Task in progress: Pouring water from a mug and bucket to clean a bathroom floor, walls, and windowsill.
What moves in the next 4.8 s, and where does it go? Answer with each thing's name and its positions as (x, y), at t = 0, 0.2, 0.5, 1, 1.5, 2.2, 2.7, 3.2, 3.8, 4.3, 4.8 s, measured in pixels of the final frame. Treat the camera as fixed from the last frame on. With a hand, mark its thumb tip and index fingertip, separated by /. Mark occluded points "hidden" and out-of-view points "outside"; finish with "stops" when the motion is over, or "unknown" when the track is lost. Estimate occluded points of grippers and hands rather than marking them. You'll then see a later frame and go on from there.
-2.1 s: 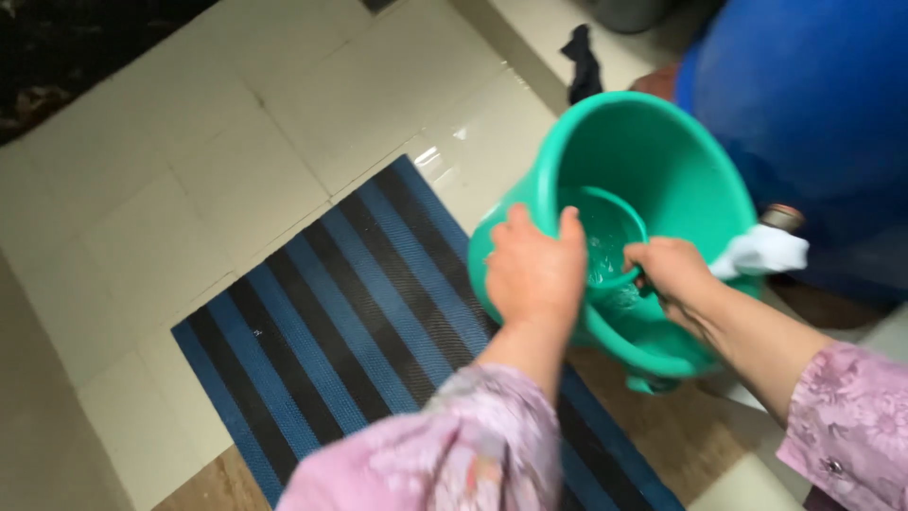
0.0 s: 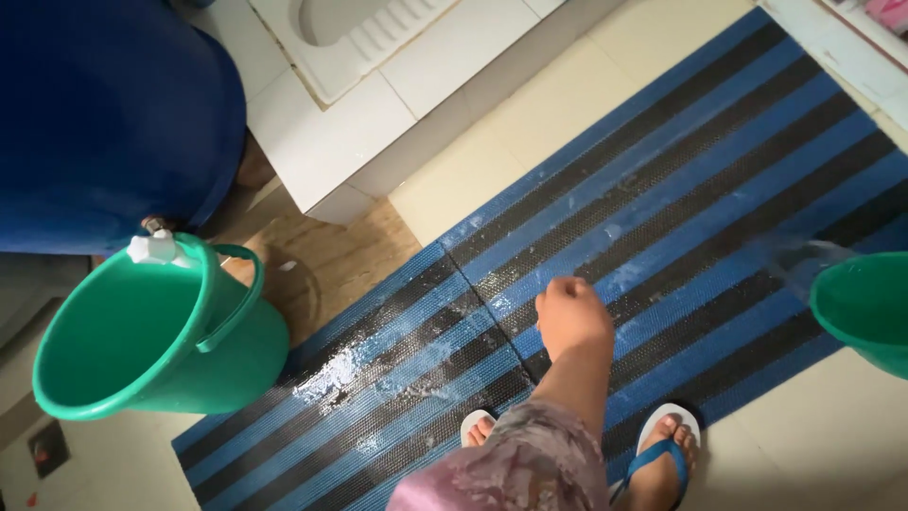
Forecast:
green plastic mug: hidden (845, 304) (754, 302) (735, 336) (792, 301) (694, 212) (760, 224) (581, 253) (401, 232) (287, 279) (272, 303)
green plastic bucket: (159, 335) (159, 335) (159, 335) (159, 335) (159, 335) (159, 335) (159, 335) (159, 335) (159, 335) (159, 335) outside
left hand: (577, 281)/(578, 285) (576, 283)/(576, 286) (567, 275)/(566, 281) (560, 275)/(559, 281) (559, 280)/(559, 287) (541, 262)/(541, 270) (524, 268)/(525, 276) (439, 320)/(448, 326) (308, 429)/(323, 427) (256, 436)/(276, 437) (199, 446)/(196, 500)

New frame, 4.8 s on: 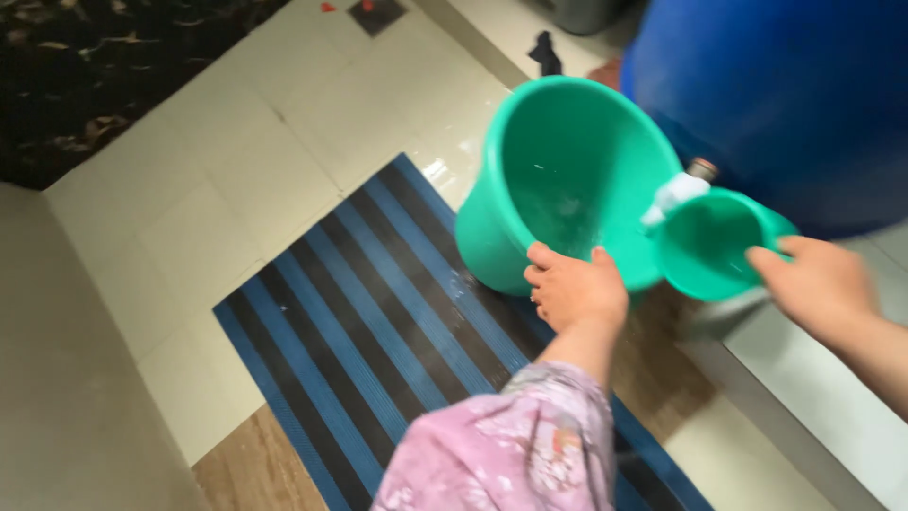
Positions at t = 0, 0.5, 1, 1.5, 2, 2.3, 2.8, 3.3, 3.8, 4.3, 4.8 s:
green plastic mug: (718, 246) (672, 227) (535, 168) (516, 173) (495, 179) (498, 189) (453, 293) (404, 442) (460, 446) (512, 357) (419, 437)
green plastic bucket: (565, 192) (522, 165) (456, 140) (400, 143) (359, 190) (316, 300) outside stops
left hand: (598, 249)/(533, 252) (511, 218)/(478, 213) (503, 212)/(463, 211) (497, 208)/(459, 210) (451, 204)/(424, 226) (392, 287)/(394, 302) (321, 436)/(335, 441) (267, 483)/(290, 486) (256, 484)/(282, 485) (254, 495)/(279, 494) (260, 498)/(285, 495)
right hand: (755, 256)/(776, 263) (726, 242)/(722, 240) (533, 213)/(544, 199) (516, 251)/(513, 236) (528, 193)/(534, 192) (537, 200)/(547, 195) (502, 299)/(509, 291) (444, 429)/(447, 429) (474, 432)/(483, 438) (519, 341)/(537, 349) (424, 425)/(444, 429)

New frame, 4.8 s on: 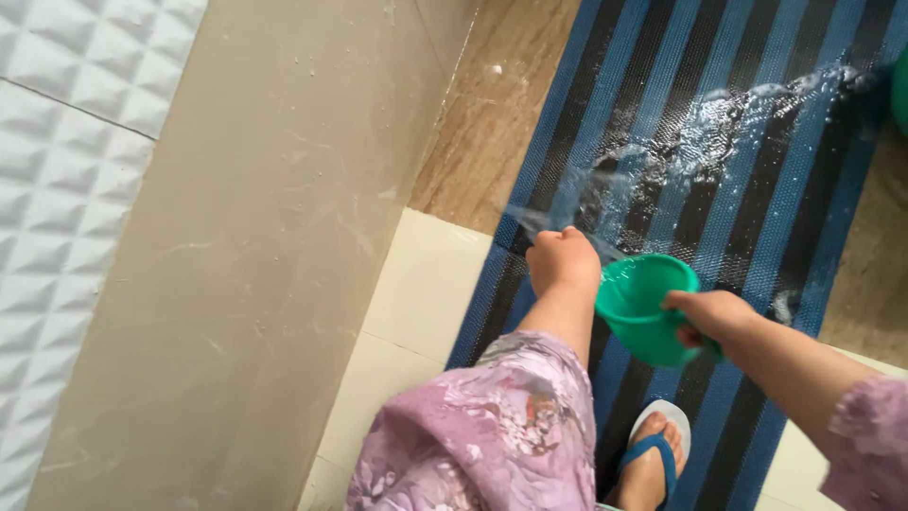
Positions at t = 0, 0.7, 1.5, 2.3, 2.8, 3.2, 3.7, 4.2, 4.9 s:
green plastic mug: (650, 308) (763, 377) (783, 371) (865, 232) outside outside outside outside outside
green plastic bucket: (901, 88) (901, 88) (901, 88) (901, 88) (901, 88) outside outside outside outside
left hand: (569, 226)/(568, 241) (569, 226)/(569, 242) (563, 227)/(563, 243) (640, 209)/(639, 234) (776, 212)/(752, 225) outside outside outside outside
right hand: (667, 306)/(682, 327) (794, 348)/(790, 370) (766, 310)/(765, 317) outside outside outside outside (899, 222)/(883, 231) outside

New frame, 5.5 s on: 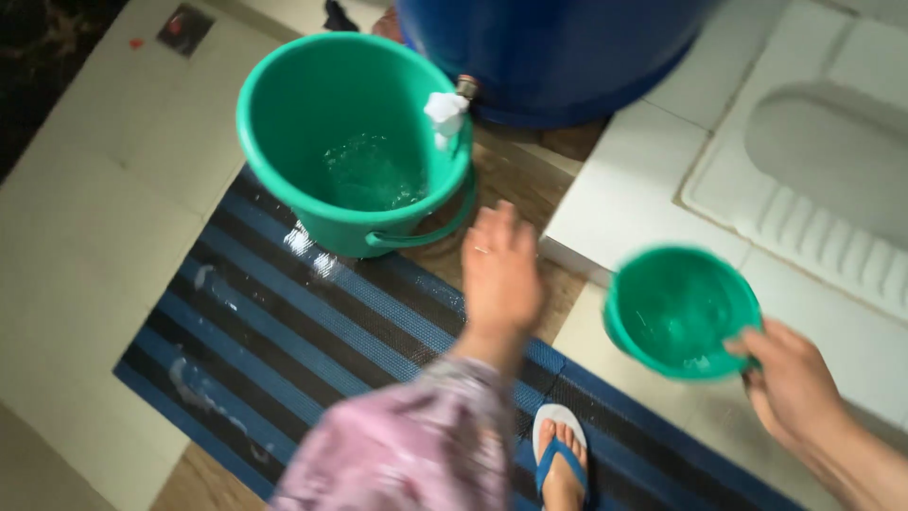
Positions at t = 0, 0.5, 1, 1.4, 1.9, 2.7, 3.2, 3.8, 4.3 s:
green plastic mug: (681, 312) (779, 438) outside (747, 452) (728, 440) (650, 370) (575, 339) (380, 403) outside
left hand: (538, 270)/(517, 225) (670, 363)/(654, 325) (622, 358)/(605, 336) (615, 351)/(597, 329) (600, 346)/(582, 327) (527, 334)/(504, 317) (432, 348)/(411, 337) (260, 501)/(248, 499) outside

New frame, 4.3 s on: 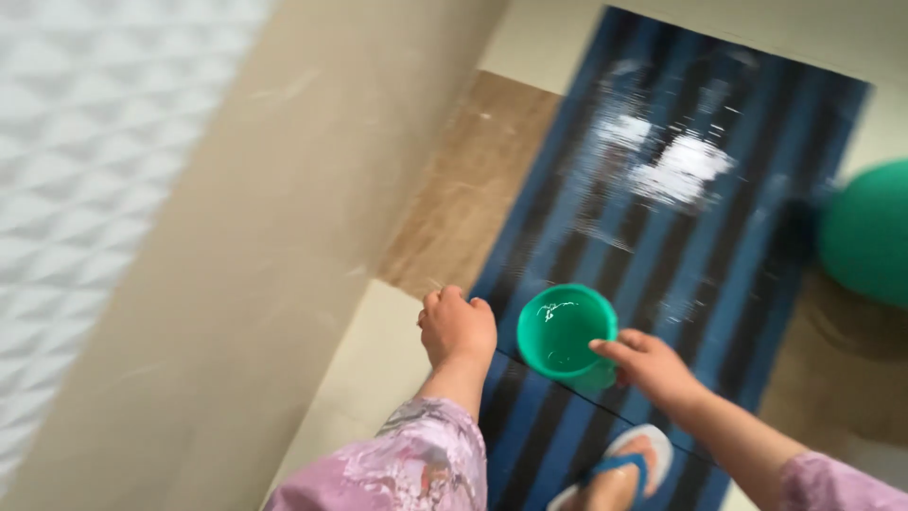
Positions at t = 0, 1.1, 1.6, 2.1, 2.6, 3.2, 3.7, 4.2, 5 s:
green plastic mug: (567, 335) (495, 229) (488, 236) (498, 176) (719, 224) outside outside outside outside
green plastic bucket: (868, 234) (868, 234) (868, 234) (868, 234) (868, 234) (868, 234) outside outside outside
left hand: (474, 300)/(459, 292) (417, 234)/(405, 236) (414, 233)/(402, 233) (446, 214)/(434, 213) (577, 232)/(560, 227) (852, 295)/(816, 290) outside outside outside
right hand: (597, 344)/(596, 353) (497, 257)/(504, 253) (488, 183)/(492, 206) (518, 125)/(520, 154) (766, 235)/(757, 247) outside outside outside (904, 309)/(904, 299)

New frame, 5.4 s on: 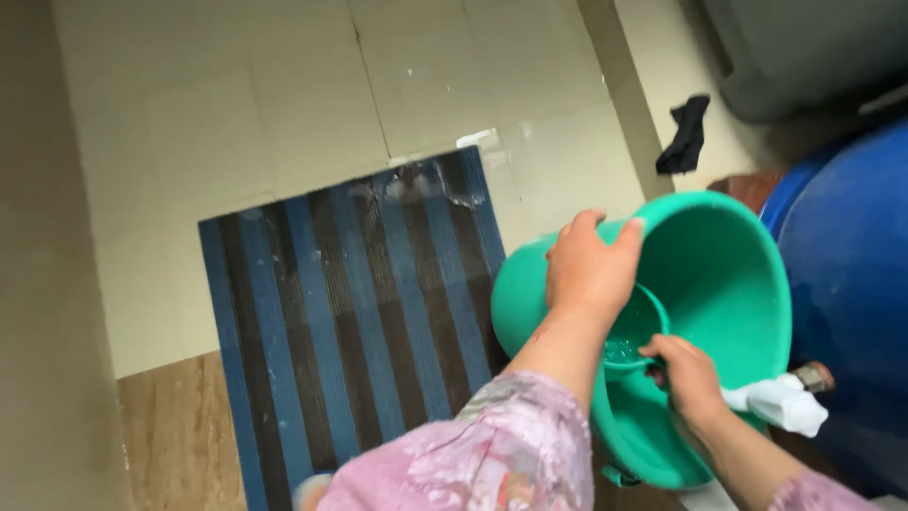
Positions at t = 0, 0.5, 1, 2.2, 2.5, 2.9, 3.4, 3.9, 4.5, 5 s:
green plastic mug: (634, 329) (785, 329) (464, 263) (43, 288) (0, 310) outside (42, 220) outside outside (172, 114)
green plastic bucket: (653, 329) (625, 313) stops
left hand: (633, 224)/(594, 210) (434, 264)/(430, 263) (9, 281)/(22, 284) outside outside outside outside outside outside outside
right hand: (652, 345)/(649, 351) (817, 371)/(818, 379) (460, 294)/(463, 292) (34, 301)/(91, 279) outside/(25, 304) (19, 227)/(22, 247) (57, 239)/(104, 223) outside outside (194, 111)/(212, 132)

